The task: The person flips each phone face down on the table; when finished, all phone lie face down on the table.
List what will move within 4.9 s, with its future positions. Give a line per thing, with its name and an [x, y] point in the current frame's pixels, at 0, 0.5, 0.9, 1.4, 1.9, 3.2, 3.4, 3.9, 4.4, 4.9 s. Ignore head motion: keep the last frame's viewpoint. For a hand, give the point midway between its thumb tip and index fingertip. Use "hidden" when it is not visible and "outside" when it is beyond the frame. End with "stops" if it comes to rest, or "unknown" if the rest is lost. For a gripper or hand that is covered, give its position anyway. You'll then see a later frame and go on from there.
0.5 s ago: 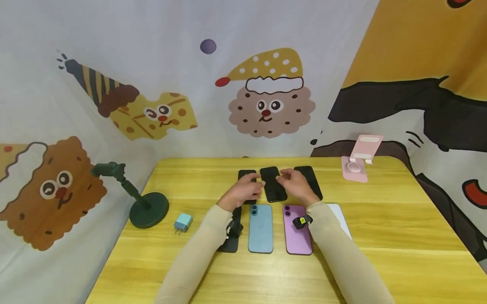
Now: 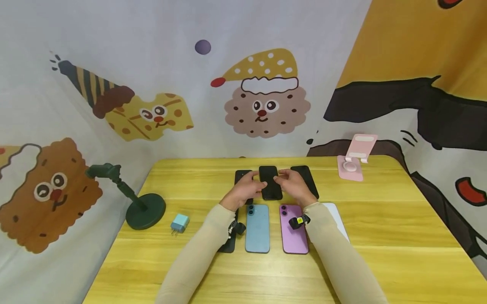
left hand: [264, 177] [263, 180] [268, 178] [276, 179] [267, 174] [266, 179] [265, 180] [266, 183] [268, 180] [280, 177]
right hand: [278, 174] [274, 179] [268, 176] [272, 173] [277, 169] [282, 177] [282, 179] [282, 180] [282, 179] [292, 175]

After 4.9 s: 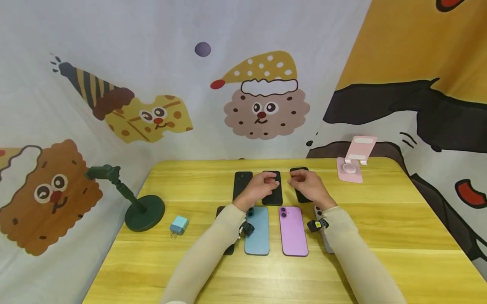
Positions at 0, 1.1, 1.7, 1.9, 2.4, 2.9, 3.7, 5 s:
left hand: [279, 179] [298, 183] [295, 180] [294, 180] [300, 180] [307, 182] [296, 175] [298, 179]
right hand: [291, 177] [312, 180] [309, 181] [307, 180] [304, 179] [305, 179] [311, 174] [314, 177]

